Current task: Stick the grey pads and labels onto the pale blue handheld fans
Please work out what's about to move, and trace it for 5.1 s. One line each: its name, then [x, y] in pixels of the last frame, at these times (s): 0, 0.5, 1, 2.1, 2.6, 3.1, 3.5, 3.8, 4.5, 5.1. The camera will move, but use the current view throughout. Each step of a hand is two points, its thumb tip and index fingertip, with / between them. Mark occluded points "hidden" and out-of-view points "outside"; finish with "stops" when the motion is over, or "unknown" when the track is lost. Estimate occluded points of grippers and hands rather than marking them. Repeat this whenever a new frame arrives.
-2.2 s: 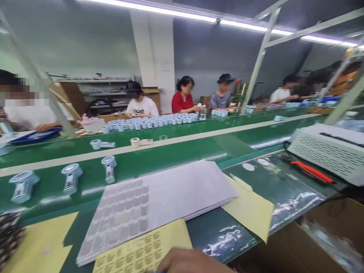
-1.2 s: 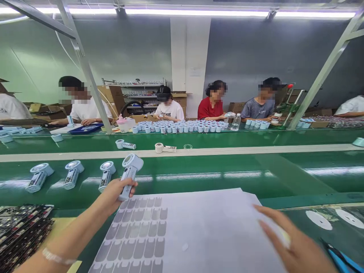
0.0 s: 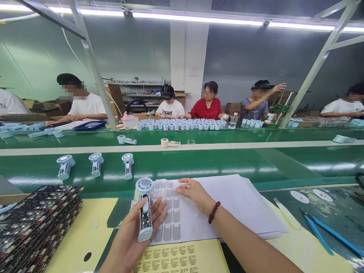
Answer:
pale blue handheld fan: [145, 208] [146, 222] [143, 234] hidden [159, 255] [162, 256] [163, 238] [164, 229] [143, 162] [151, 162]
pale blue handheld fan: [128, 165] [128, 165] [128, 165] [128, 165] [128, 165] [128, 165] [128, 165] [128, 165] [128, 165] [162, 156]
left hand: [148, 201]/[152, 200] [148, 208]/[152, 205] [148, 211]/[152, 210] unknown
right hand: [174, 186]/[176, 183] [154, 238]/[165, 213] [154, 242]/[163, 219] [200, 217]/[198, 220] [197, 245]/[195, 248] [186, 256]/[190, 262] [168, 262]/[172, 264] [170, 251]/[169, 254] [189, 217]/[180, 195] [186, 212]/[177, 191]

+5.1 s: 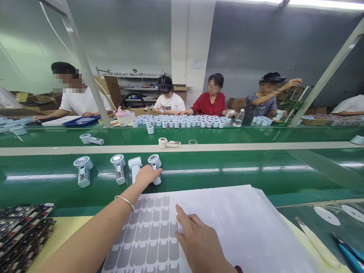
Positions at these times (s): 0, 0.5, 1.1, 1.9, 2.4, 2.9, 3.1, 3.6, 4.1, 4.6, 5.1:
pale blue handheld fan: [155, 168] hidden hidden hidden hidden hidden hidden hidden [108, 244] [129, 220] [129, 220]
pale blue handheld fan: [119, 168] [119, 168] [119, 168] [119, 168] [119, 168] [119, 168] [119, 168] [119, 168] [119, 168] [150, 167] [141, 163]
left hand: [162, 167]/[157, 171] [132, 219]/[141, 214] [137, 258]/[142, 254] outside outside outside outside outside/[152, 254] [129, 211]/[131, 200] [152, 168]/[147, 166] [149, 170]/[148, 174]
right hand: [186, 236]/[175, 207] [182, 232]/[176, 205] outside/[158, 261] outside outside outside outside outside [193, 255]/[185, 229] [191, 252]/[173, 232] [185, 255]/[172, 226]

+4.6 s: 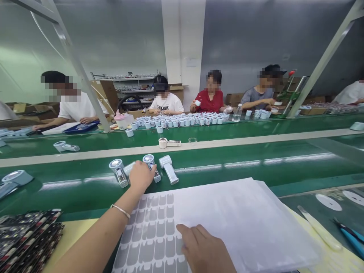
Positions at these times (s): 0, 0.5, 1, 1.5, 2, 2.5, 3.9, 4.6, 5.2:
pale blue handheld fan: [152, 167] [143, 164] [137, 210] outside outside outside outside [137, 249] [145, 217]
left hand: [154, 169]/[149, 166] [151, 170]/[150, 174] unknown
right hand: [197, 246]/[179, 228] [192, 249]/[178, 222] [184, 244]/[181, 220] outside outside outside/[191, 268] outside outside/[146, 257] [172, 230]/[169, 234]

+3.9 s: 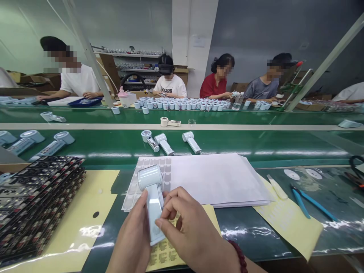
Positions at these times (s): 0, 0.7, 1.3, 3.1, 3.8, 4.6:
pale blue handheld fan: [154, 205] [148, 167] [152, 156] [138, 141] stops
pale blue handheld fan: [150, 140] [150, 140] [150, 140] [160, 136] [144, 200] [142, 207]
left hand: [148, 191]/[155, 186] [149, 173]/[152, 162] [158, 168]/[153, 154] [163, 136]/[164, 137] [148, 187]/[151, 184] [146, 193]/[150, 190]
right hand: [161, 226]/[163, 227] [160, 185]/[152, 176] [169, 168]/[167, 171] [179, 208]/[169, 184] [151, 215]/[162, 185] [150, 223]/[163, 185]

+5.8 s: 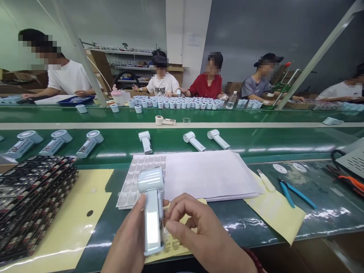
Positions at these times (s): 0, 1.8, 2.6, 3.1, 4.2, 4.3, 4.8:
pale blue handheld fan: [152, 210] [138, 132] stops
pale blue handheld fan: [89, 143] hidden [140, 164] [133, 172] [131, 201] [133, 203] [143, 222]
right hand: [170, 224]/[175, 232] [169, 161]/[165, 149] [163, 158]/[162, 149] [153, 170]/[160, 157] [140, 217]/[150, 186] [142, 218]/[155, 179] [186, 225]/[187, 230]

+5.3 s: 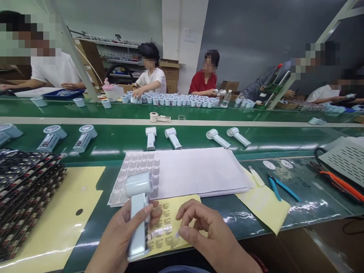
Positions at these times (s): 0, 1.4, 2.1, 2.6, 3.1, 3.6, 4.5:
pale blue handheld fan: [139, 215] [129, 130] [134, 134] stops
pale blue handheld fan: [85, 138] [85, 138] [104, 125] [109, 172] [104, 190] [107, 204] [123, 218]
left hand: [156, 206]/[153, 200] [134, 136]/[133, 136] [117, 136]/[111, 138] [111, 174]/[120, 169] [118, 179]/[120, 177] [122, 185]/[123, 186] [144, 205]/[144, 201]
right hand: [178, 228]/[184, 234] [165, 168]/[158, 154] [162, 165]/[158, 152] [157, 163]/[155, 154] [120, 200]/[133, 175] [121, 218]/[133, 189] [167, 200]/[169, 202]

